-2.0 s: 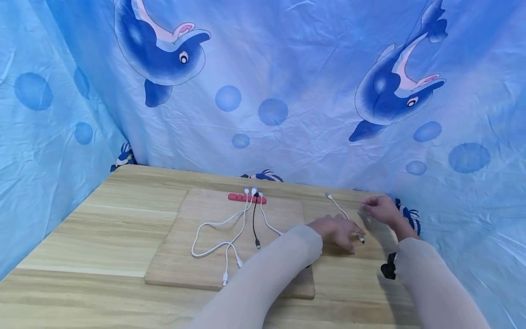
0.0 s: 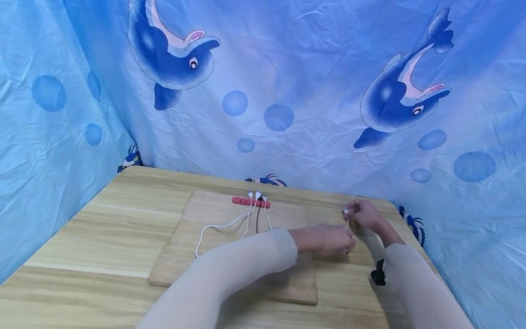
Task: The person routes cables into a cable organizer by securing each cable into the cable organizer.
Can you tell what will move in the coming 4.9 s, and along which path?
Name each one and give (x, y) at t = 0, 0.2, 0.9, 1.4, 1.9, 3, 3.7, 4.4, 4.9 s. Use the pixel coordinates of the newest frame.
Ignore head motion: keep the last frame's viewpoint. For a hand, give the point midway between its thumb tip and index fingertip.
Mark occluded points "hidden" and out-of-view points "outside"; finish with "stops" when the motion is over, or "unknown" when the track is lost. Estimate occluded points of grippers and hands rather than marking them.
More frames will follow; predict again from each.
short white cable: (348, 226) (346, 223) (325, 219) (306, 215) (287, 217) (251, 218) (243, 216) stops
left hand: (344, 257) (343, 252) (322, 247) (298, 243) (277, 247) (243, 250) (235, 245) (232, 247) (231, 249)
right hand: (342, 213) (341, 211) (324, 202) (307, 198) (292, 198) (253, 195) (242, 196) stops

